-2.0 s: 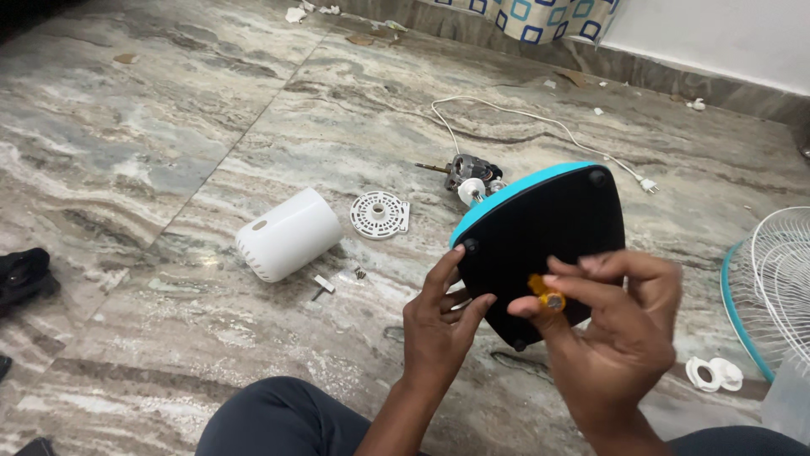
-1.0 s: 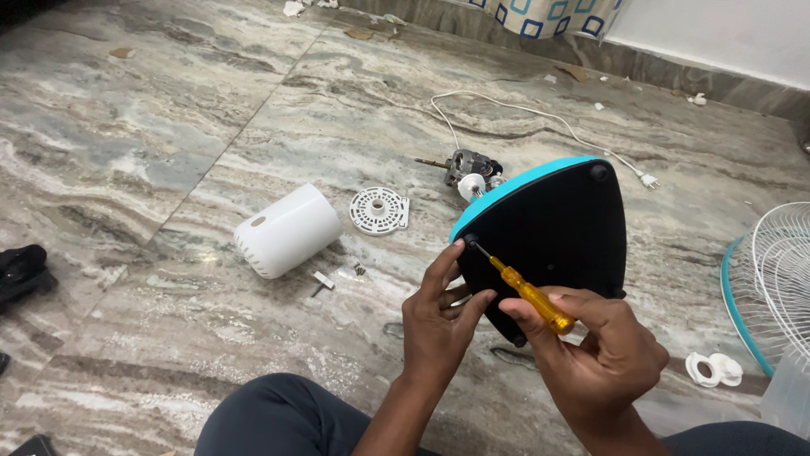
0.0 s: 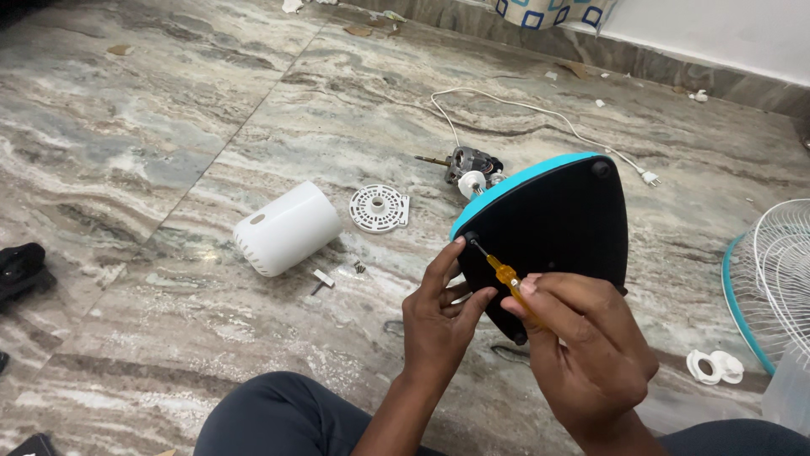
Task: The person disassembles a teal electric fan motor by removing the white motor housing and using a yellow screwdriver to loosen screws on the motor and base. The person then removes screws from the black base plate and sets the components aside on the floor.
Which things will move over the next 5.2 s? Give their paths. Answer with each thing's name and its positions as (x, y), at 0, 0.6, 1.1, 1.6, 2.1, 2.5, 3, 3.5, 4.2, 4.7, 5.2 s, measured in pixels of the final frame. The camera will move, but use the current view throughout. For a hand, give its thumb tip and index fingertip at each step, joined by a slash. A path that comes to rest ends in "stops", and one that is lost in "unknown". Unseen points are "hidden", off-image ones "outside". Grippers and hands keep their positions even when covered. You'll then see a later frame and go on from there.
yellow screwdriver: (509, 277) (508, 276) (516, 281) (541, 253) (514, 279) (518, 281) (521, 281) (526, 282) (540, 290) (515, 306) (511, 310)
teal fan stand with black base and motor: (543, 233) (541, 232) (542, 234) (545, 232) (552, 229) (551, 229) (551, 229) (552, 232) (539, 229) (525, 236) (513, 247)
small black rubber foot: (471, 237) (471, 237) (471, 237) (471, 237) (483, 250) (483, 251) (485, 254) (486, 257) (497, 271) (476, 288) (471, 295)
small silver screw: hidden hidden hidden hidden hidden hidden hidden hidden (490, 274) (466, 292) (465, 297)
left hand: (492, 291)/(458, 236) (491, 292)/(456, 235) (492, 292)/(457, 236) (492, 295)/(460, 240) (497, 301)/(472, 247) (496, 301)/(470, 246) (497, 300)/(470, 247) (497, 300)/(470, 247) (490, 289)/(449, 239) (480, 290)/(453, 255) (471, 299)/(454, 276)
right hand: (510, 295)/(530, 283) (498, 313)/(520, 284) (540, 299)/(549, 292) (530, 259)/(521, 233) (480, 262)/(490, 240) (481, 263)/(494, 245) (480, 264)/(497, 248) (483, 264)/(498, 250) (495, 279)/(497, 271) (473, 296)/(475, 289) (469, 302)/(470, 297)

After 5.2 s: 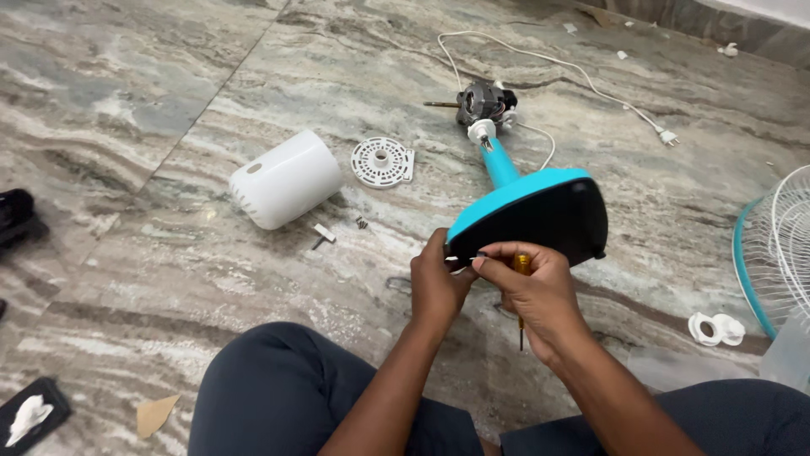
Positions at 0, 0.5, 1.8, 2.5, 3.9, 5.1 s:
yellow screwdriver: (521, 272) (508, 274) (454, 293) (406, 292) (376, 255) (374, 257)
teal fan stand with black base and motor: (524, 210) (523, 214) (509, 221) stops
small black rubber foot: (481, 256) (465, 263) (418, 288) (354, 258) hidden (330, 255)
small silver screw: (475, 258) (455, 267) (420, 292) hidden hidden (358, 256)
left hand: (480, 261)/(463, 238) (474, 270)/(466, 250) (415, 280)/(418, 297) (349, 269)/(347, 255) (330, 264)/(329, 254) (330, 267)/(329, 251)
right hand: (479, 263)/(480, 258) (464, 273)/(468, 265) (418, 295)/(422, 281) (382, 298)/(382, 289) (361, 257)/(365, 250) (360, 261)/(363, 252)

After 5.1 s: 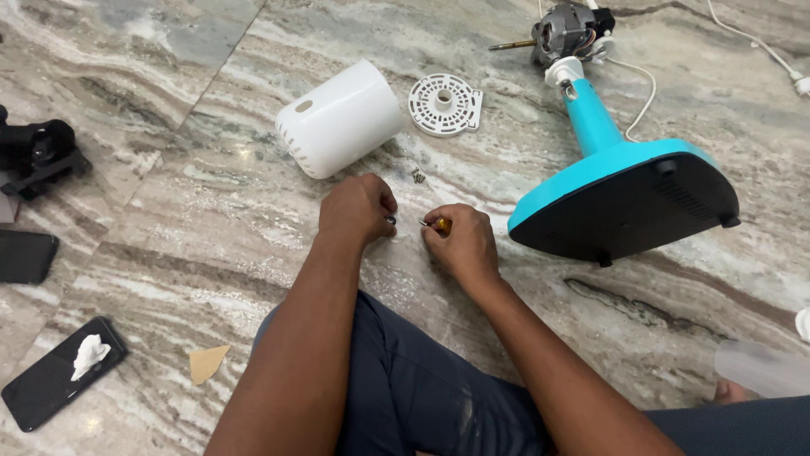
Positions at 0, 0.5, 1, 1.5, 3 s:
yellow screwdriver: (442, 225) (444, 233) (446, 286) (668, 288) (731, 283)
teal fan stand with black base and motor: (620, 190) (620, 190) (620, 190) (620, 190) (656, 215)
small black rubber foot: (391, 220) (394, 228) (398, 236) (401, 245) (401, 245)
small silver screw: (424, 224) (426, 224) (434, 242) stops
left hand: (390, 235)/(390, 216) (395, 231)/(391, 202) (438, 212)/(433, 198) (563, 247)/(531, 186) (666, 206)/(656, 172)
right hand: (425, 229)/(428, 218) (431, 236)/(433, 224) (439, 297)/(437, 275) (681, 291)/(717, 293) (735, 295)/(753, 285)

